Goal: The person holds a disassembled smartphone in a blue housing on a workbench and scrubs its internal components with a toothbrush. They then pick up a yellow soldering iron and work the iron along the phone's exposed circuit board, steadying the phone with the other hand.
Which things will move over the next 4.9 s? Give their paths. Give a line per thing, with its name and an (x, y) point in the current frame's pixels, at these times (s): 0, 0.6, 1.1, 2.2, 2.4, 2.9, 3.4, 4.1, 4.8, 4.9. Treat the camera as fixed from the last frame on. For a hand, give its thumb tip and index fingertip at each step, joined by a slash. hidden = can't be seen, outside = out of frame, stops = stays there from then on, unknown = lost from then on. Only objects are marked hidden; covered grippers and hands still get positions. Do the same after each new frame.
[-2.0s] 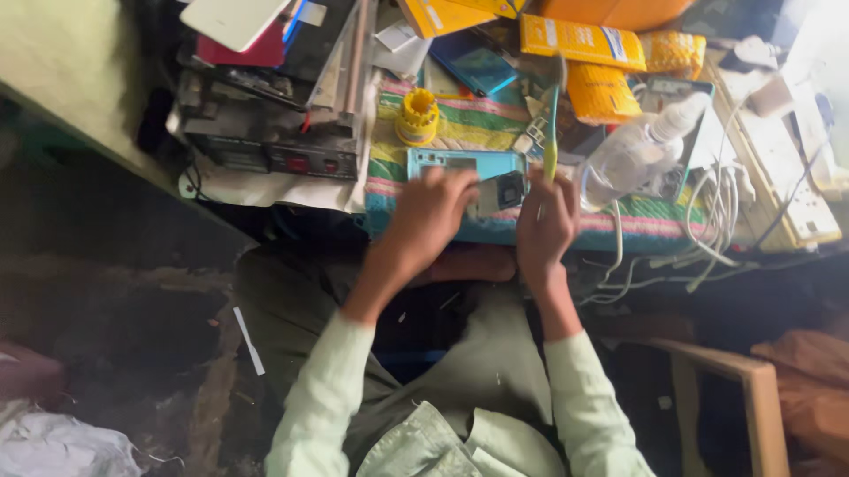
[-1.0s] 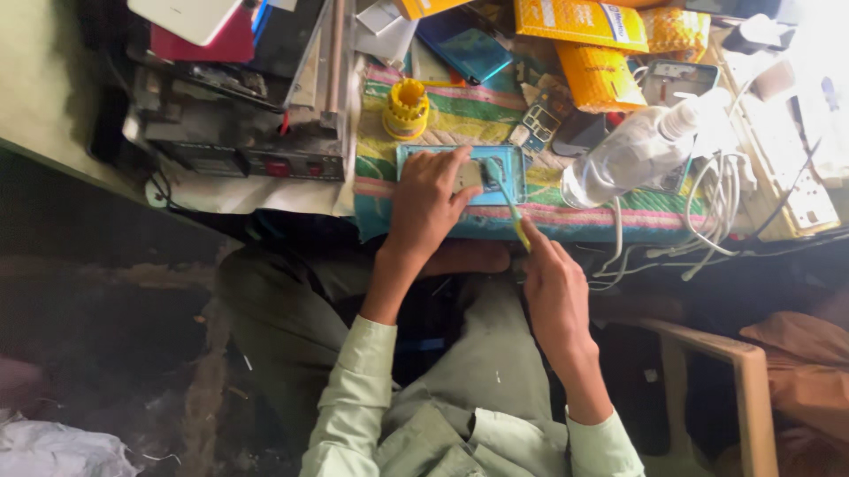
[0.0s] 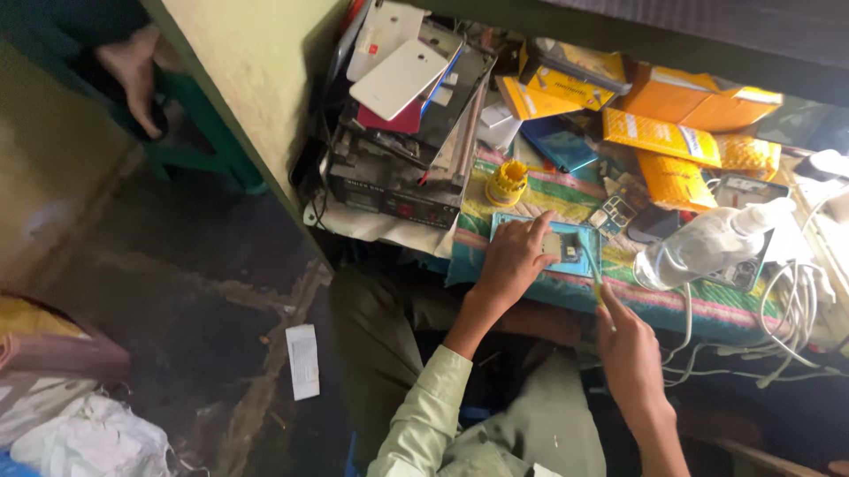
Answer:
teal and yellow toothbrush: (597, 282) (597, 289) (594, 288) (614, 320) (589, 311) (550, 293) (544, 295) (736, 282) (725, 289) (730, 290)
left hand: (561, 258)/(556, 205) (568, 253)/(568, 206) (560, 244)/(581, 202) (542, 265)/(554, 229) (541, 280)/(540, 251) (535, 275)/(529, 252) (531, 278)/(518, 229) (753, 175)/(743, 182) (770, 215)/(762, 210) (778, 219)/(761, 226)
right hand: (602, 315)/(605, 283) (600, 319)/(607, 290) (606, 325)/(607, 289) (607, 350)/(625, 323) (585, 346)/(597, 314) (559, 326)/(563, 293) (552, 333)/(553, 297) (708, 318)/(734, 291) (693, 320)/(725, 300) (697, 319)/(735, 302)

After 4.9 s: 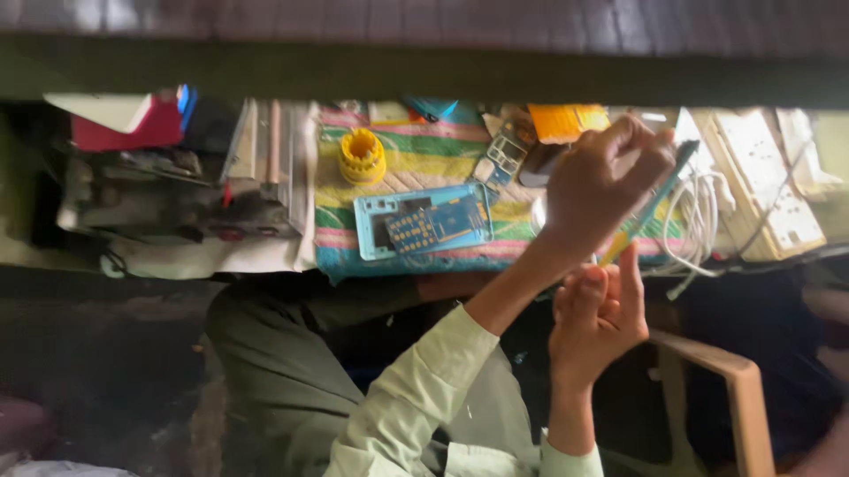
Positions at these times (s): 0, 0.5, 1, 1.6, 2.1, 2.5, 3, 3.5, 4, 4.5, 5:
teal and yellow toothbrush: (625, 235) (622, 236) (619, 243) (613, 239) (622, 233) (561, 280) (488, 255) (500, 247) (478, 257) (433, 273) (422, 279)
left hand: (667, 148)/(654, 152) (659, 139)/(647, 163) (662, 149)/(653, 160) (653, 146)/(648, 155) (646, 142)/(646, 141) (441, 249)/(436, 227) (411, 256)/(415, 235) (412, 256)/(421, 236) (412, 249)/(415, 239) (414, 246)/(409, 244) (413, 249)/(408, 249)
right hand: (593, 274)/(631, 245) (592, 277)/(626, 247) (590, 282)/(623, 253) (588, 275)/(623, 246) (594, 272)/(626, 239) (558, 310)/(578, 276) (499, 287)/(491, 248) (498, 279)/(499, 246) (483, 280)/(484, 250) (447, 307)/(444, 274) (443, 317)/(436, 280)

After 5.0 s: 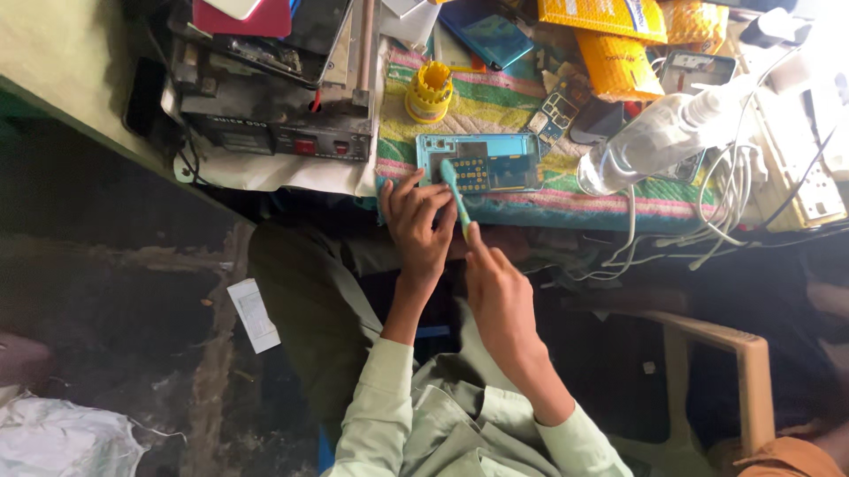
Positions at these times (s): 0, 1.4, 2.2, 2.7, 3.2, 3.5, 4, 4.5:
teal and yellow toothbrush: (466, 223) (500, 234) (551, 223) (539, 223) (550, 231) (539, 223) stops
left hand: (455, 198)/(451, 196) (453, 201)/(449, 198) (462, 212)/(476, 183) (459, 213)/(472, 187) stops
right hand: (482, 262)/(480, 224) (505, 274)/(508, 238) (552, 257)/(556, 220) (539, 261)/(546, 223) (549, 263)/(555, 228) (542, 265)/(547, 227) stops

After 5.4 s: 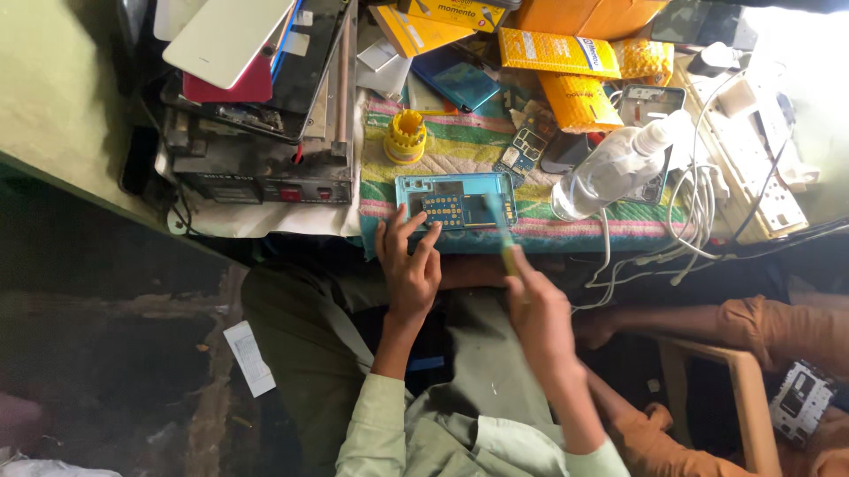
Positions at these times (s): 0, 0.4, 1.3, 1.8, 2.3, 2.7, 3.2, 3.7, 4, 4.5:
teal and yellow toothbrush: (507, 244) (518, 245) (503, 248) (501, 247) (458, 264) (480, 254) (473, 252) (475, 244) (508, 242) (546, 296)
blue phone circuit board: (463, 211) (463, 213) (463, 215) (465, 212) (467, 204) (465, 207) (471, 209) (476, 210) (489, 212) (493, 212)
left hand: (429, 244)/(439, 224) (423, 243)/(434, 224) (418, 244)/(426, 232) (421, 245)/(430, 228) (419, 244)/(428, 230) (420, 245)/(431, 226) (424, 241)/(433, 224) (426, 243)/(436, 223) (427, 242)/(435, 224) (487, 241)/(485, 201)
right hand: (505, 282)/(507, 245) (519, 277)/(523, 240) (506, 281)/(510, 246) (504, 280)/(509, 245) (467, 298)/(465, 260) (487, 289)/(489, 251) (479, 285)/(481, 249) (480, 283)/(481, 247) (515, 267)/(519, 233) (540, 332)/(552, 304)

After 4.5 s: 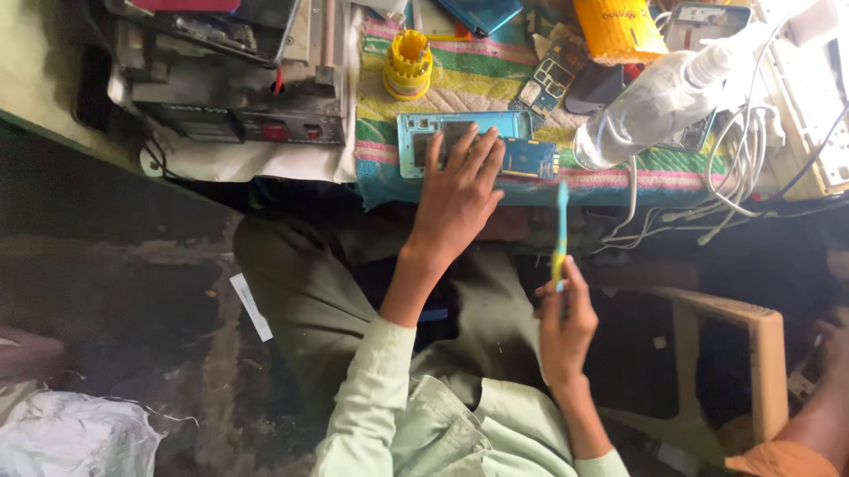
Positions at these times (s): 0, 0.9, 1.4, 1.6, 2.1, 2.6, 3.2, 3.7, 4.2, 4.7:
teal and yellow toothbrush: (560, 252) (538, 259) (560, 257) (521, 234) (532, 224) (532, 217) (519, 178) (499, 185) (503, 178) (497, 158)
blue phone circuit board: (508, 158) (497, 130) (475, 154) (472, 160) (477, 161) (476, 152) (473, 153) (465, 155) (463, 154) (460, 141)
left hand: (499, 190)/(499, 144) (494, 137)/(483, 114) (473, 195)/(461, 157) (471, 189)/(457, 168) (473, 178)/(463, 174) (473, 175)/(463, 168) (468, 170)/(457, 174) (459, 172)/(448, 177) (456, 176)/(446, 176) (456, 173)/(447, 164)
right hand: (550, 289)/(565, 260) (535, 291)/(542, 268) (549, 295)/(566, 267) (527, 269)/(534, 236) (538, 273)/(527, 224) (533, 266)/(527, 215) (518, 226)/(514, 179) (496, 228)/(493, 184) (498, 221)/(496, 180) (496, 194)/(494, 156)

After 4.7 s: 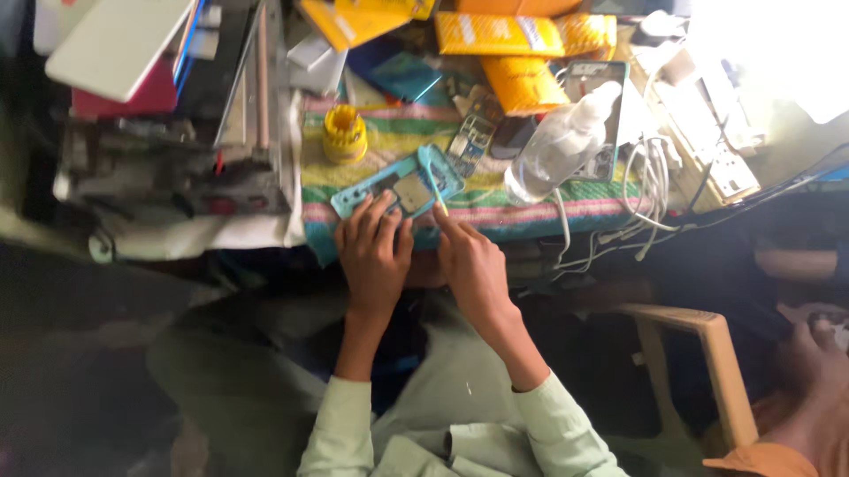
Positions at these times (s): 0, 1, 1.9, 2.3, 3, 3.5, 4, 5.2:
teal and yellow toothbrush: (440, 205) (463, 234) (479, 226) (458, 232) (480, 238) (456, 240) (464, 238) (434, 234)
blue phone circuit board: (406, 193) (416, 213) (413, 195) (415, 201) stops
light blue phone housing: (397, 189) (408, 209) (406, 189) (407, 198) stops
left hand: (406, 223)/(396, 215) (410, 222)/(394, 231) (439, 206)/(405, 174) (430, 207)/(405, 183) (426, 207)/(405, 187) stops
right hand: (445, 238)/(437, 203) (466, 266)/(461, 230) (501, 262)/(502, 233) (466, 267)/(460, 252) (495, 293)/(487, 276) (481, 313)/(464, 285) (501, 300)/(487, 280) (431, 290)/(433, 291)

